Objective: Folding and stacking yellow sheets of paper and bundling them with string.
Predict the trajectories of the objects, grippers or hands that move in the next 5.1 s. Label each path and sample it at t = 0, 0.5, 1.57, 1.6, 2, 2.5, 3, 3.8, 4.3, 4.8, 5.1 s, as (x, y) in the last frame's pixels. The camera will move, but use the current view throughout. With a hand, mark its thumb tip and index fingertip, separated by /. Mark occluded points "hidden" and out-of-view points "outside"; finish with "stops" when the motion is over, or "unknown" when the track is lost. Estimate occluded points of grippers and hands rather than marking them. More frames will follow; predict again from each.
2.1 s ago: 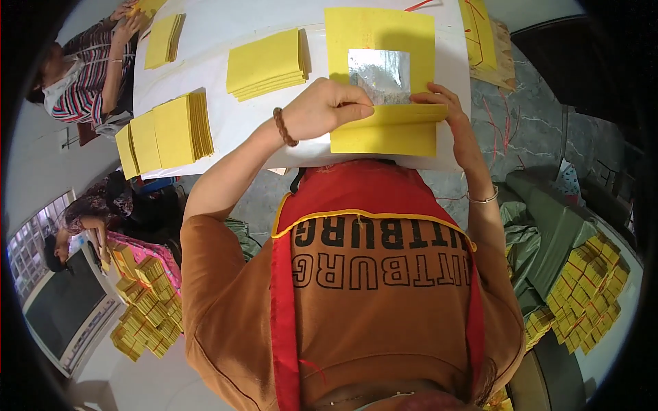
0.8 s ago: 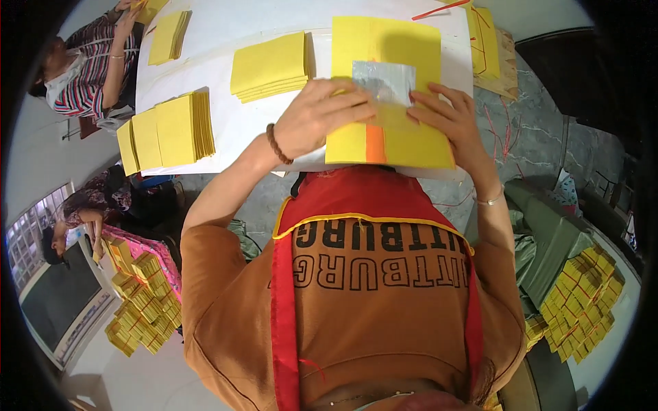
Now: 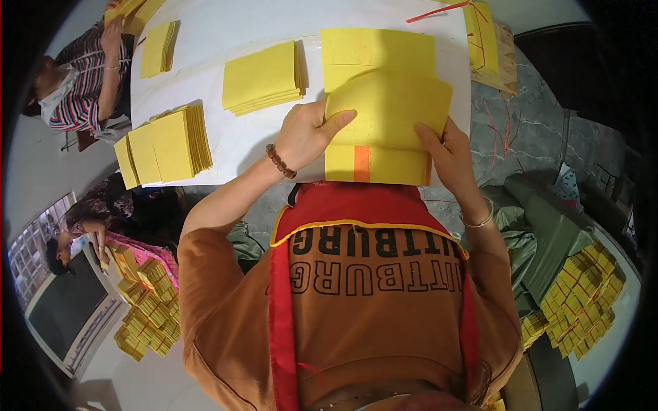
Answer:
yellow paper sheets with silver foil: (387, 109) (381, 105) (382, 110) (382, 111) (372, 99) (256, 73) (265, 76) (255, 73) stops
yellow paper sheets with silver foil: (378, 49) (378, 49) (378, 49) (378, 49) (378, 49) (378, 49) (378, 49) (378, 49) (376, 103) stops
left hand: (354, 117)/(346, 116) (348, 101)/(341, 89) (390, 154)/(401, 112) (391, 151)/(401, 110) (367, 122)/(396, 92) (251, 89)/(268, 63) (265, 104)/(280, 74) (360, 173)/(373, 145) (354, 148)/(355, 148) (353, 143)/(356, 145) (354, 146)/(361, 143)
right hand: (421, 127)/(417, 114) (417, 123)/(423, 95) (419, 162)/(413, 135) (425, 158)/(416, 133) (474, 128)/(452, 111) (460, 133)/(440, 119) (455, 135)/(439, 124) (417, 145)/(411, 133) (440, 132)/(414, 125) (447, 129)/(417, 122) (421, 140)/(415, 127)

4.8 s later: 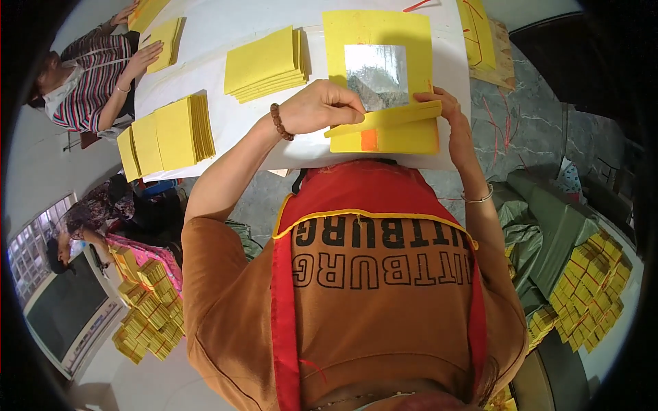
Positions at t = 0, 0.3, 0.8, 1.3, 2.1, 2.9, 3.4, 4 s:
yellow paper sheets with silver foil: (377, 75) (378, 74) (381, 100) (384, 84) (382, 77) (380, 81) (379, 80) (263, 58)
left hand: (357, 118)/(361, 121) (359, 119)/(365, 118) (341, 129)/(362, 115) (347, 90)/(344, 90) (351, 80)/(340, 52) (382, 154)/(401, 112) (381, 115)/(397, 82) (262, 74)/(272, 49)
right hand: (449, 103)/(419, 100) (423, 117)/(417, 105) (418, 132)/(413, 114) (413, 108)/(408, 100) (412, 96)/(423, 70) (401, 145)/(407, 108) (464, 106)/(441, 87) (467, 108)/(441, 92)

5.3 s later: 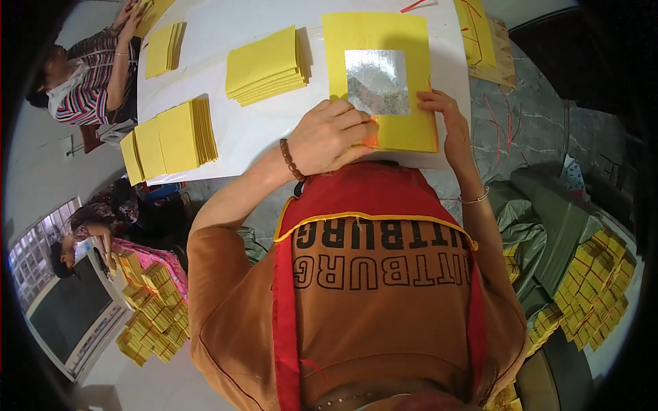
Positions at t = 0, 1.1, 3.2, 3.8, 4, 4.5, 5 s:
yellow paper sheets with silver foil: (377, 82) (376, 76) (380, 79) (381, 83) (382, 82) (293, 45) (268, 66)
left hand: (367, 146)/(374, 125) (359, 115)/(361, 119) (389, 122)/(400, 78) (389, 135)/(400, 96) (388, 120)/(399, 85) (292, 67)/(300, 36) (271, 89)/(281, 62)
right hand: (448, 106)/(421, 105) (440, 113)/(424, 102) (411, 101)/(418, 73) (401, 141)/(408, 102) (424, 125)/(419, 95) (463, 102)/(449, 80) (440, 115)/(431, 100)

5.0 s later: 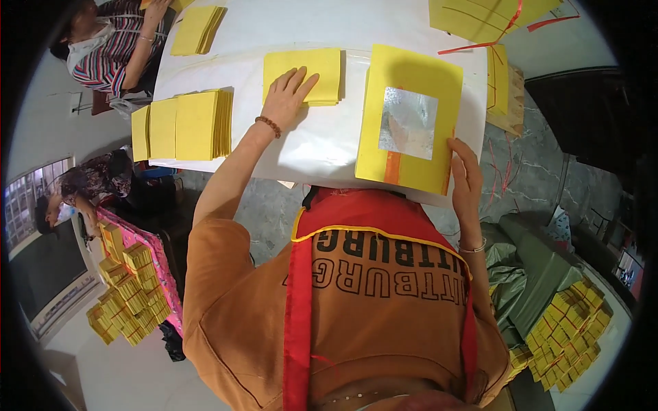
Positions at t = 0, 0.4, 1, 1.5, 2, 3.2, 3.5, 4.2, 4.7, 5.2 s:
yellow paper sheets with silver foil: (409, 121) (409, 121) (409, 121) (409, 120) (409, 117) (412, 145) (407, 151) (412, 132) stops
left hand: (298, 98)/(315, 75) (298, 101)/(314, 70) (384, 181)/(400, 150) (392, 161)/(390, 156) (392, 153)/(390, 152) (366, 146)/(392, 143) (370, 170)/(379, 158) (379, 134)/(377, 100) (378, 130)/(376, 87) (394, 192)/(416, 151)
right hand: (455, 159)/(450, 143) (436, 166)/(437, 150) (433, 164)/(433, 149) (460, 150)/(435, 149) (460, 149)/(435, 149) (436, 164)/(437, 148) (423, 187)/(419, 169) (431, 154)/(441, 126) (432, 148)/(442, 122) (432, 153)/(447, 126)

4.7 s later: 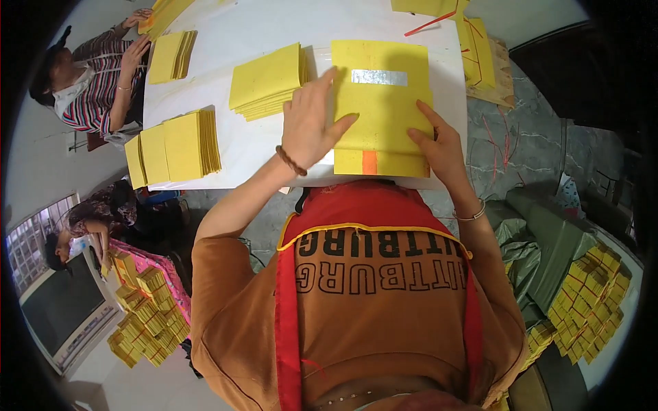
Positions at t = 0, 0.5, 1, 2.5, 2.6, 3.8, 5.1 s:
yellow paper sheets with silver foil: (382, 119) (381, 120) (382, 120) (270, 80) (269, 79) (261, 73) (261, 73)
yellow paper sheets with silver foil: (379, 64) (379, 64) (379, 64) (379, 64) (379, 64) (377, 114) (377, 106)
left hand: (350, 123)/(341, 81) (378, 182)/(393, 137) (378, 167)/(398, 131) (275, 110)/(287, 75) (274, 109)/(286, 73) (360, 156)/(361, 152) (356, 148)/(354, 150)
right hand: (410, 131)/(417, 103) (411, 136)/(423, 106) (403, 180)/(404, 146) (428, 135)/(424, 122) (426, 136)/(423, 122) (424, 129)/(414, 128) (429, 159)/(417, 130)

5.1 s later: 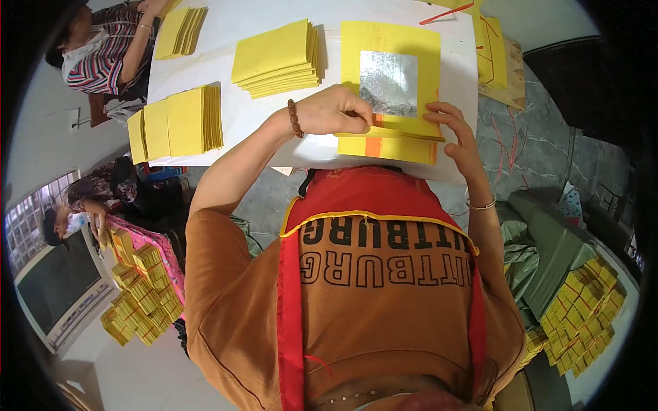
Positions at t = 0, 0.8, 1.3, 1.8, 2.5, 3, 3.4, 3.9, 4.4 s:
yellow paper sheets with silver foil: (390, 83) (393, 121) (402, 101) (393, 94) (392, 97) (392, 99) (393, 96) (270, 38) (278, 56)
left hand: (363, 130)/(361, 132) (343, 138)/(367, 131) (357, 103)/(355, 97) (357, 98)/(353, 83) (388, 157)/(407, 115) (388, 153)/(403, 116) (387, 123)/(404, 94) (258, 57)/(268, 31) (272, 75)/(282, 54)
right hand: (438, 147)/(427, 118) (414, 151)/(408, 131) (416, 127)/(418, 103) (421, 113)/(429, 87) (422, 115)/(431, 92) (399, 166)/(406, 128) (479, 116)/(456, 98) (484, 116)/(459, 95) (476, 116)/(447, 102)

